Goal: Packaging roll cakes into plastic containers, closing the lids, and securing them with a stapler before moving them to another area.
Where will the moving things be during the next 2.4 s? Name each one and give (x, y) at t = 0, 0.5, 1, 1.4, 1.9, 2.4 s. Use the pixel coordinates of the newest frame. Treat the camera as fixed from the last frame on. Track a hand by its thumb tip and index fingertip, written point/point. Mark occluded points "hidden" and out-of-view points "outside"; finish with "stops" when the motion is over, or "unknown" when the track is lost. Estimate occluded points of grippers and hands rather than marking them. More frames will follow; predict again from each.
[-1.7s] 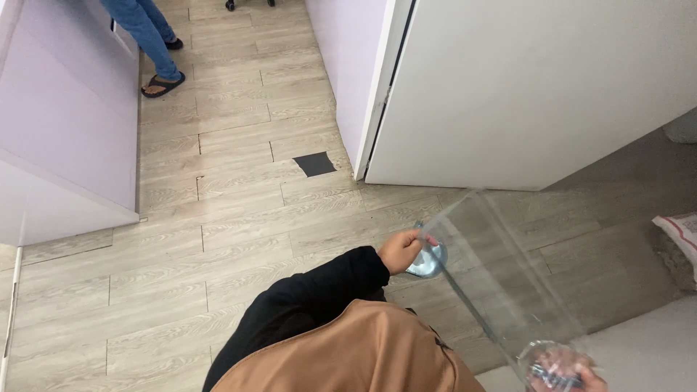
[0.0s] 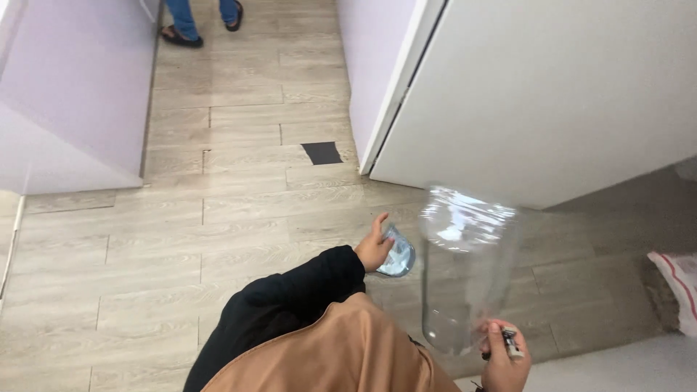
stack of clear plastic lids: (395, 253) (259, 217) (22, 184) outside outside outside
single clear plastic lid: (465, 270) (445, 209) (175, 109) (102, 53) (43, 5) (54, 21)
small metal stapler: (511, 345) (405, 279) (176, 198) (117, 137) (51, 79) (35, 96)
left hand: (390, 239)/(387, 217) (222, 209)/(233, 209) outside outside outside outside
right hand: (494, 325)/(492, 326) (418, 256)/(408, 261) (172, 168)/(172, 176) (109, 111)/(107, 120) (48, 56)/(43, 62) (45, 73)/(39, 79)

